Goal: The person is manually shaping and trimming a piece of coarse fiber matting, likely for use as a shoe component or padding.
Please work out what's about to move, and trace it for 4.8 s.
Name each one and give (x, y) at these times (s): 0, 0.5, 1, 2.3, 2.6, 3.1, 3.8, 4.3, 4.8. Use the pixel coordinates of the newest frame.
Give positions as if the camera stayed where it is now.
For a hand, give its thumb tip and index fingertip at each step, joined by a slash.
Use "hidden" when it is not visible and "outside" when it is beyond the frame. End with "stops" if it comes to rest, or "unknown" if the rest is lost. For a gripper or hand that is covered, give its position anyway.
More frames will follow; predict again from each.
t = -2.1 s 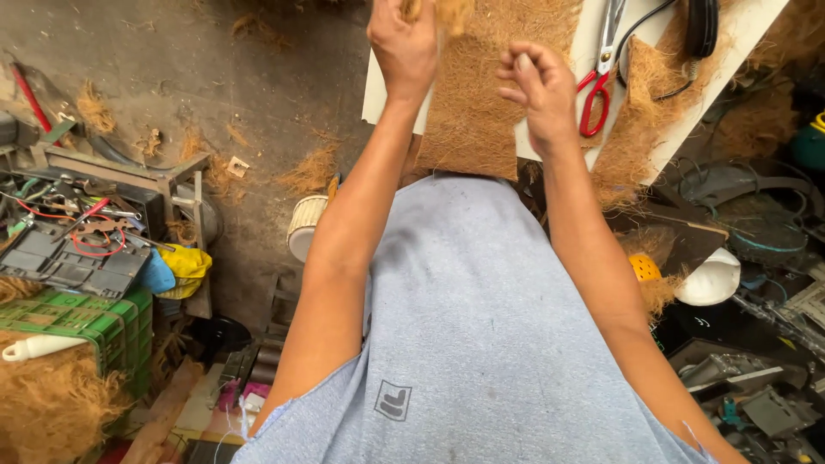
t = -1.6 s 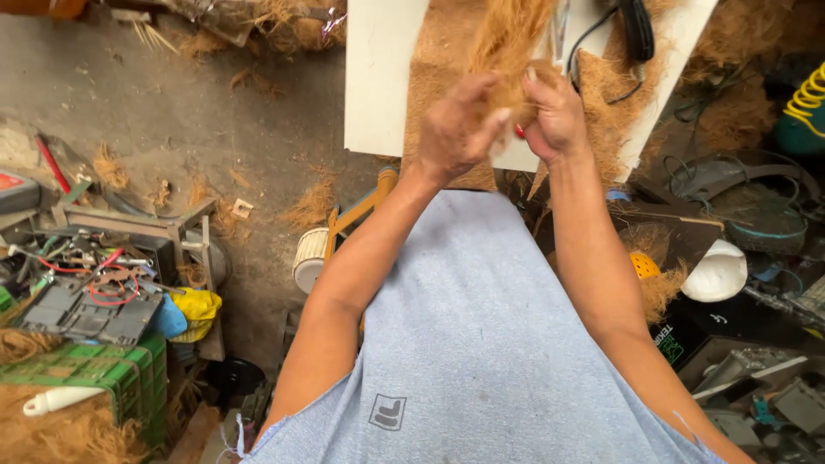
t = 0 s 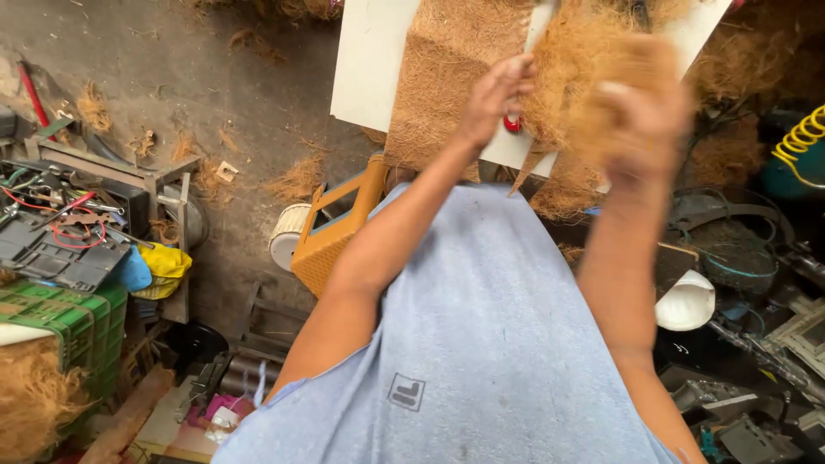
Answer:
large bundle of loose coir fiber: (570, 71) (589, 46) stops
wad of loose coir fiber: (625, 90) (460, 35) (464, 25) (470, 25) (487, 22) (479, 25) (477, 9) (479, 18) (472, 17)
left hand: (525, 70)/(530, 55) (430, 30)/(424, 20) (414, 14)/(407, 8) (423, 28)/outside (480, 17)/outside (469, 1)/(450, 14) (450, 32)/(448, 6) (448, 40)/(444, 5) (490, 85)/(504, 53)
right hand: (615, 83)/(630, 47) (497, 29)/(502, 19) (506, 46)/(511, 40) (488, 34)/(517, 28) (501, 21)/(503, 22) (502, 12)/outside (477, 25)/outside (505, 19)/(508, 9) (616, 97)/(619, 89)

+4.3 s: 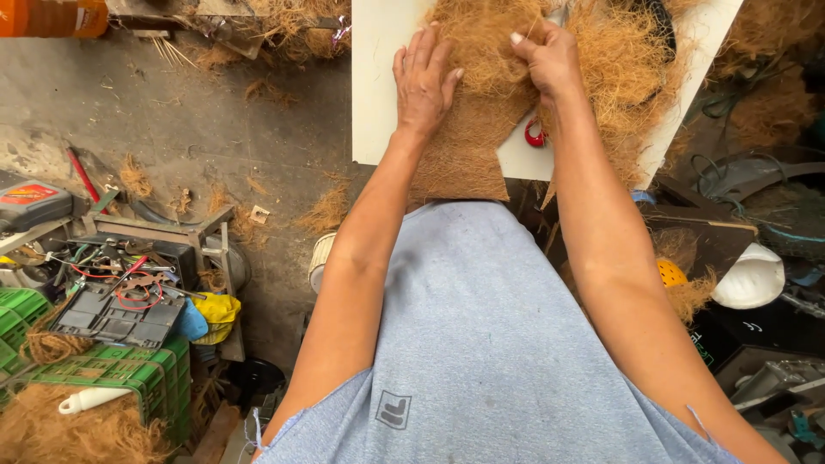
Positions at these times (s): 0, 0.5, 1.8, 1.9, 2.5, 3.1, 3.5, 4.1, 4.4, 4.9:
large bundle of loose coir fiber: (619, 58) (619, 58) (601, 53) (615, 52) (592, 82) stops
tuft of coir fiber: hidden hidden (812, 89) (779, 102) (619, 165) (603, 129) (510, 105) (488, 93) (494, 98) (481, 104)
left hand: (457, 69)/(450, 38) (509, 112)/(521, 82) (568, 116)/(590, 62) (608, 136)/(606, 61) (596, 110)/(598, 119) (592, 118)/(596, 108) (473, 98)/(473, 107) (466, 91)/(468, 90) (486, 105)/(484, 100) (469, 109)/(461, 97)
right hand: (514, 43)/(515, 32) (645, 99)/(647, 91) outside unknown

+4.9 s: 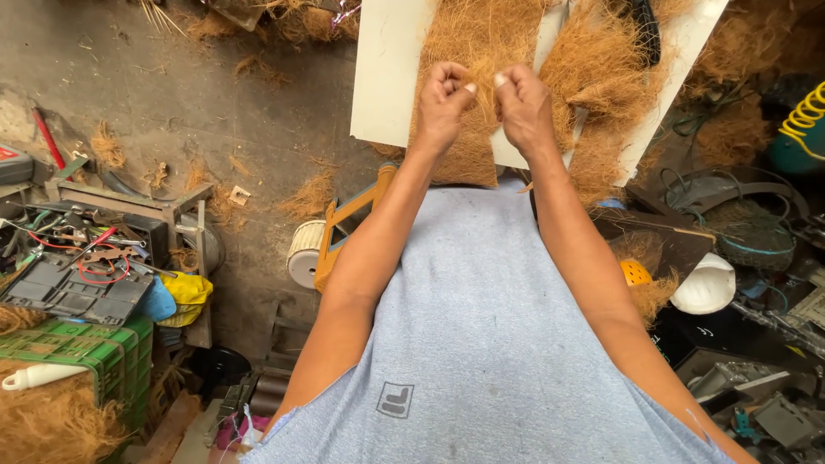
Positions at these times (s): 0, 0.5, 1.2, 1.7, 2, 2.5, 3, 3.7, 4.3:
tuft of coir fiber: (485, 82) (481, 89) (484, 99) (481, 111) (475, 110) (480, 105) (486, 97) (485, 92) (473, 102)
left hand: (472, 87)/(465, 75) (473, 94)/(467, 73) (481, 100)/(475, 109) (465, 107)/(457, 115) (472, 107)/(463, 109) (479, 105)/(466, 106) (458, 98)/(447, 95) (480, 99)/(475, 96) (463, 88)/(464, 94)
right hand: (502, 78)/(500, 94) (489, 87)/(494, 97) (490, 95)/(494, 100) (500, 81)/(509, 91) (478, 100)/(480, 103) (486, 94)/(489, 99) (531, 70)/(530, 86) (495, 88)/(501, 81) (483, 96)/(484, 102)

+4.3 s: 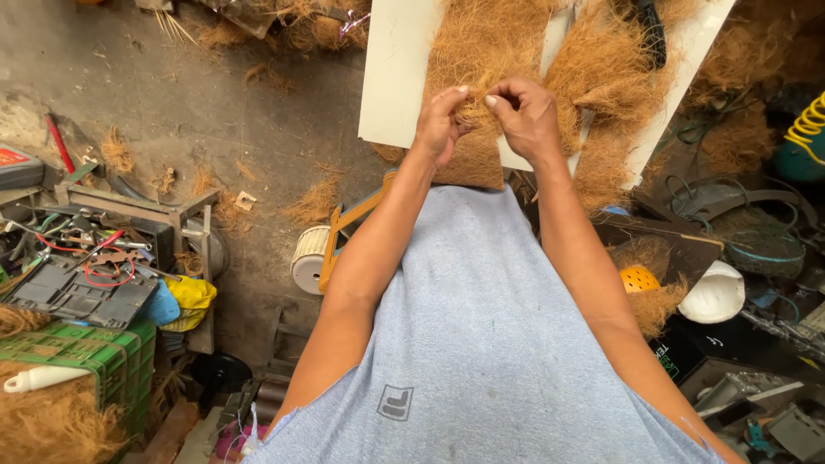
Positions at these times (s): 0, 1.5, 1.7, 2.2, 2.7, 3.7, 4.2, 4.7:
left hand: (468, 89)/(470, 95) (474, 109)/(463, 95) (462, 115)/(451, 101) (463, 111)/(453, 92) (468, 104)/(462, 92) (479, 109)/(482, 111) (479, 90)/(480, 95) (458, 93)/(452, 90)
right hand: (488, 96)/(489, 103) (518, 84)/(512, 94) (537, 75)/(531, 84) (518, 87)/(525, 81) (514, 92)/(520, 85) (490, 102)/(501, 86) (485, 110)/(489, 105) (511, 98)/(507, 85)

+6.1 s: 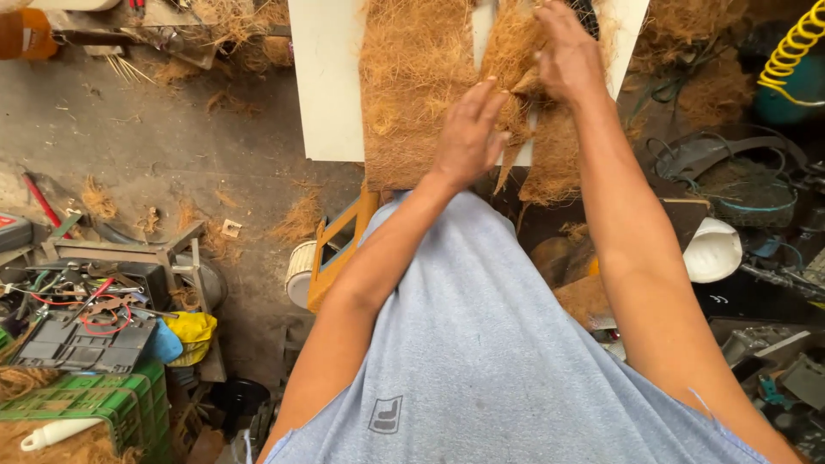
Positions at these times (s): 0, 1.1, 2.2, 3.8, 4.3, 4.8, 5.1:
black corded tool: (584, 17) (584, 17) hidden hidden hidden outside outside
jagged fiber matting offcut: (557, 129) (557, 129) (575, 94) (621, 65) (626, 65) (764, 186) (690, 300)
large bundle of loose coir fiber: (513, 54) (526, 38) (519, 54) stops
left hand: (507, 129)/(503, 86) (515, 109)/(519, 86) (465, 139)/(469, 135) unknown
right hand: (549, 50)/(539, 7) outside (560, 81)/(589, 84) (598, 108)/(624, 100) (600, 116)/(623, 106) (731, 207)/(775, 188) (687, 294)/(694, 314)

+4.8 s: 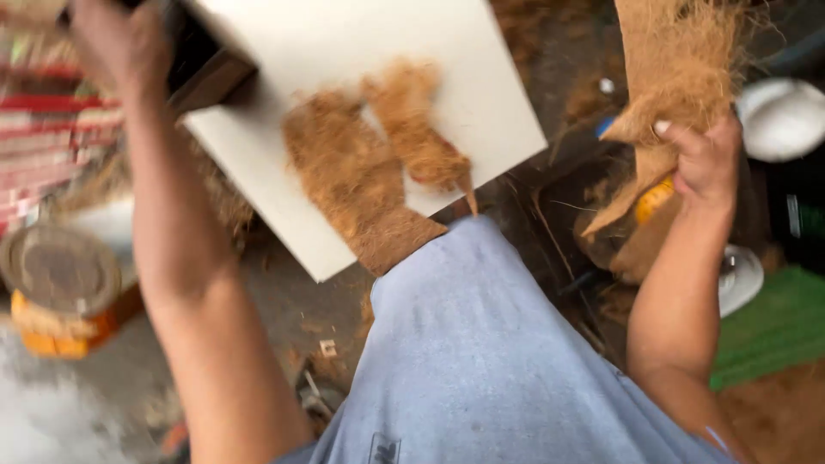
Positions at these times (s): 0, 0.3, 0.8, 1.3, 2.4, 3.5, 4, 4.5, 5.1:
black corded tool: (144, 15) (187, 36) (292, 70) hidden hidden hidden hidden hidden hidden
jagged fiber matting offcut: (670, 90) (727, 211) (764, 259) (651, 251) (651, 251) hidden hidden hidden hidden
large bundle of loose coir fiber: (412, 116) (412, 116) (412, 116) (412, 116) (417, 113) (383, 110) stops
small tuft of coir fiber: hidden hidden hidden hidden (478, 105) (368, 175) (369, 181) (366, 197) (363, 201)
left hand: (147, 12)/outside (178, 27)/(129, 32) (488, 167)/(466, 134) (432, 235)/(408, 219) (457, 170)/(443, 133) (363, 196)/(359, 192) (360, 196)/(362, 189) (369, 193)/(373, 209) (351, 199)/(355, 196)
right hand: (657, 125)/(685, 85) (714, 209)/(748, 220) (748, 263)/(783, 268) (670, 188)/(682, 173) (482, 102)/(487, 103) (358, 146)/(371, 156) (369, 169)/(375, 171) (362, 188)/(367, 188) (347, 215)/(340, 181)

